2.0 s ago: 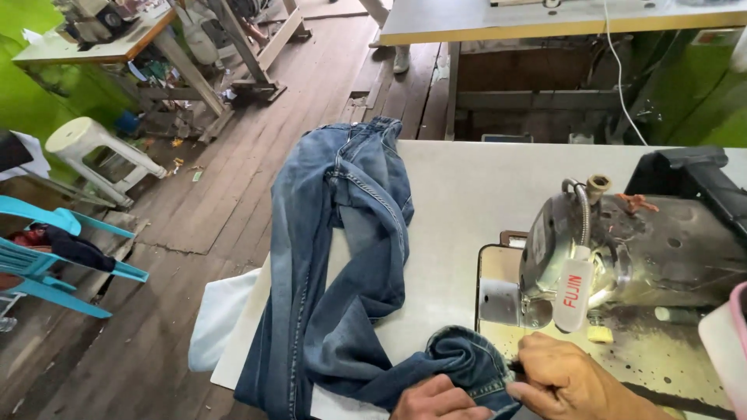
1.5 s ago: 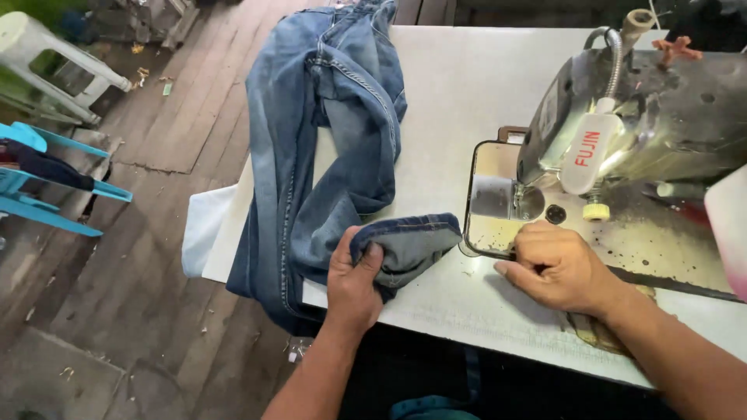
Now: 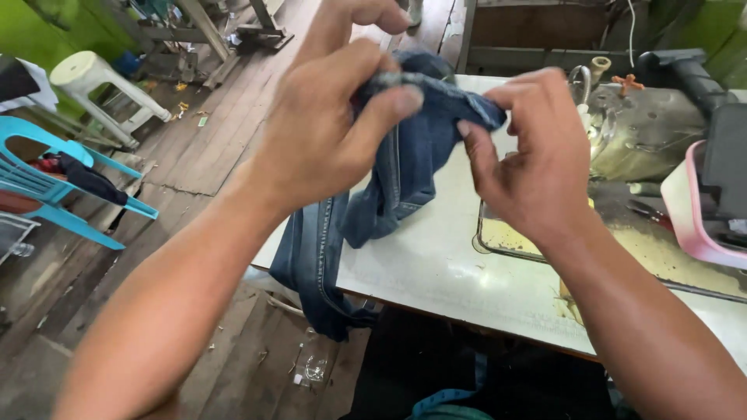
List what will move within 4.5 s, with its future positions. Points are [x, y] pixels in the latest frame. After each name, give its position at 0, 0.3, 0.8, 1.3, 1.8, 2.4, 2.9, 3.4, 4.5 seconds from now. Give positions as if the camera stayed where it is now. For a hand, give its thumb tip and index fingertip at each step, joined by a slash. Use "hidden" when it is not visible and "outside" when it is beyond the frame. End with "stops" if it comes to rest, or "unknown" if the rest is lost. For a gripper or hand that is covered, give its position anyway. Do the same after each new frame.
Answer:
blue denim jeans: [373, 192] [363, 175] [372, 157] [386, 172] [386, 176] [400, 169] [373, 183] [353, 193] [392, 162]
left hand: [419, 97]/[393, 101] [332, 186]/[307, 183] [420, 295]/[385, 296] [418, 245]/[384, 242] [423, 210]/[436, 205] [451, 221]/[462, 220] unknown
right hand: [461, 119]/[484, 111] [489, 182]/[438, 182] [439, 318]/[434, 302] [551, 312]/[542, 298] [552, 282]/[546, 252] [515, 248]/[507, 252] [451, 359]/[435, 342] [323, 357]/[338, 356] [515, 237]/[526, 213]

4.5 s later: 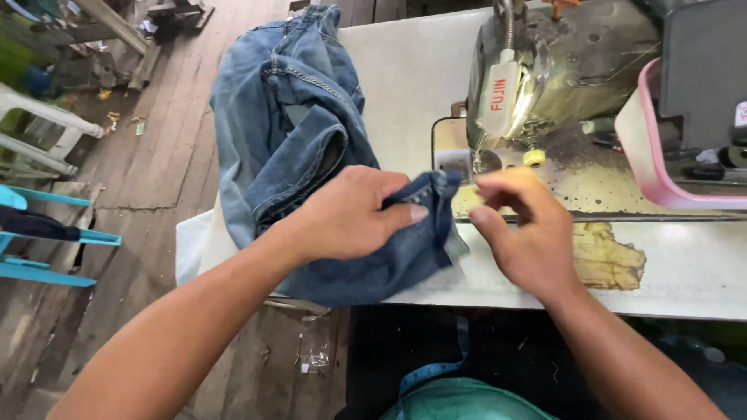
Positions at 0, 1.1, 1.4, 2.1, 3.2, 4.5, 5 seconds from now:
blue denim jeans: [309, 157] [310, 158] [307, 154] [304, 152] [263, 171] [303, 179] [309, 184]
left hand: [419, 211]/[395, 219] [444, 249]/[483, 197] [438, 222]/[448, 200] [357, 176]/[340, 184] [300, 168]/[301, 166] [393, 304]/[388, 291] [398, 282]/[395, 284]
right hand: [468, 211]/[476, 180] [464, 237]/[456, 238] [450, 246]/[460, 219] [402, 240]/[412, 189] [372, 260]/[390, 133] [423, 280]/[402, 266] [423, 283]/[420, 277]

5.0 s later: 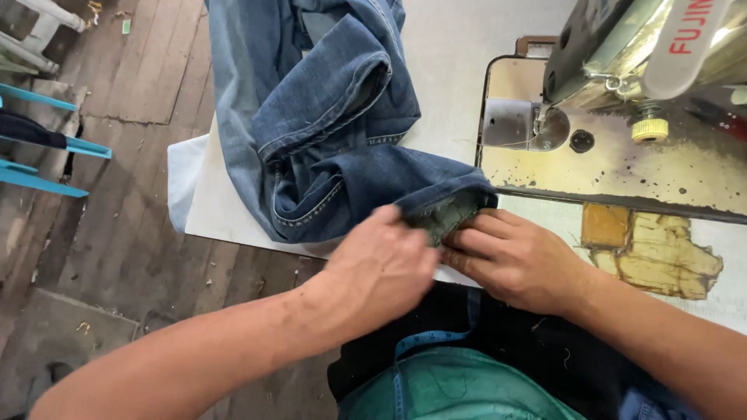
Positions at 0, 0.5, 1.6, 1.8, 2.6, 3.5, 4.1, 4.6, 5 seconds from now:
blue denim jeans: [327, 128] [328, 136] [324, 131] [322, 130] [325, 128] [329, 127] [330, 128] [340, 119] [324, 131]
red-handled thread snips: [720, 119] [720, 119] [720, 119] [720, 119] [540, 229] [539, 228] [515, 218] [547, 212] [514, 235]
left hand: [422, 259]/[418, 260] [417, 269]/[414, 267] [487, 232]/[492, 238] [479, 238]/[490, 239] [468, 226]/[475, 227] [468, 225]/[479, 227] [471, 225]/[479, 226] [467, 243]/[470, 249] [455, 205]/[465, 209]
right hand: [456, 268]/[450, 258] [447, 225]/[448, 231] [550, 231]/[539, 227] [708, 168]/[708, 151] [580, 219]/[552, 228] [523, 253]/[540, 231] [504, 243]/[527, 225] [520, 250]/[528, 205] [503, 255]/[495, 216]

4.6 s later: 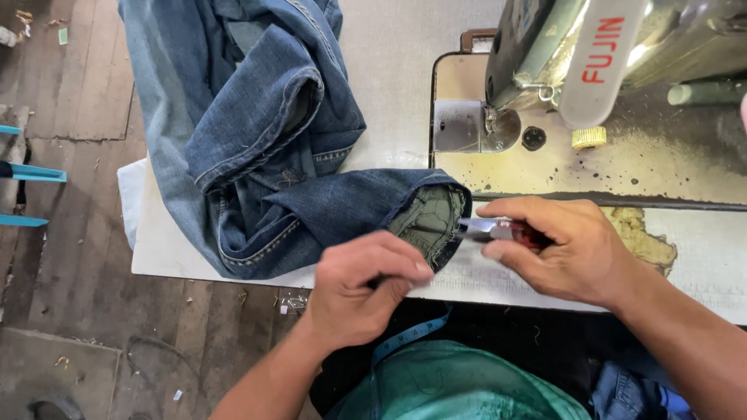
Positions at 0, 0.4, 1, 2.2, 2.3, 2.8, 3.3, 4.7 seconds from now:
blue denim jeans: [266, 149] [264, 151] [261, 154] [266, 177] [267, 178] [268, 179] [274, 161] [270, 162]
red-handled thread snips: [500, 231] [472, 253] [486, 234] [493, 278] [488, 298] [485, 276] [483, 259] [456, 265]
left hand: [420, 270]/[425, 275] [414, 217]/[424, 220] [422, 221]/[422, 228] [373, 288]/[386, 300] [384, 289]/[397, 299] [402, 292]/[418, 298] [397, 248]/[410, 245] [408, 237]/[412, 246]
right hand: [482, 262]/[486, 214] [468, 264]/[456, 224] [474, 246]/[476, 214] [475, 283]/[446, 243] [472, 298]/[438, 259] [470, 335]/[456, 307] [488, 266]/[464, 220] [462, 268]/[454, 241]

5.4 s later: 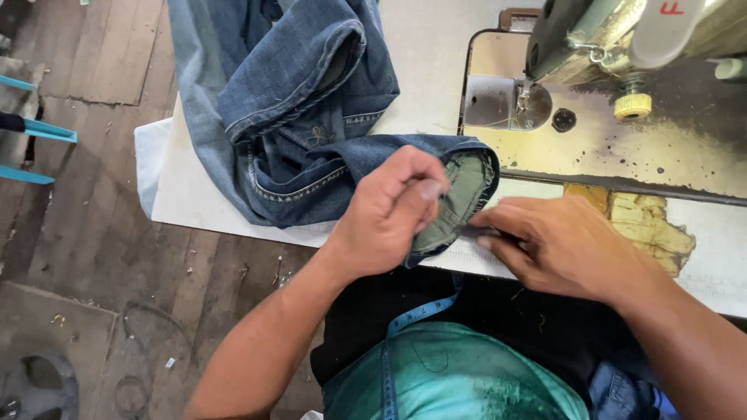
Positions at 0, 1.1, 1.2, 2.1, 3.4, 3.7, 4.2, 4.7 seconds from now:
blue denim jeans: [301, 117] [298, 120] [298, 120] [295, 106] [295, 71] [294, 80] [283, 82] [284, 90]
red-handled thread snips: [488, 231] [703, 128] [705, 128] [729, 126] stops
left hand: [434, 184]/[441, 192] [269, 356]/[309, 329] [311, 329]/[349, 308] [409, 156]/[417, 150] [378, 150]/[440, 115] [386, 202]/[375, 191] [394, 252]/[345, 241] [364, 255]/[324, 258]
right hand: [480, 244]/[469, 226] [687, 137]/[707, 103] unknown

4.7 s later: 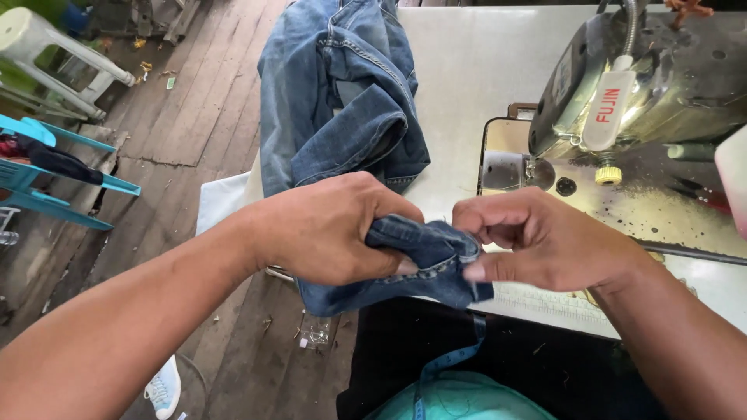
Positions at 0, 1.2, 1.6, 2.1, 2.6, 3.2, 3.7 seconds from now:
blue denim jeans: [350, 157] [348, 171] [350, 178] [351, 175] [349, 180] [352, 182] [352, 185]
left hand: [412, 268]/[384, 267] [422, 276]/[418, 267] [438, 272]/[424, 265] [411, 268]/[428, 257] [402, 275]/[400, 262] [413, 276]/[419, 277] [407, 276]/[420, 265]
right hand: [463, 275]/[454, 270] [457, 262]/[452, 267] [614, 409]/[648, 415] [458, 269]/[443, 251] [459, 268]/[451, 267] [444, 276]/[449, 273] [442, 275]/[441, 272]

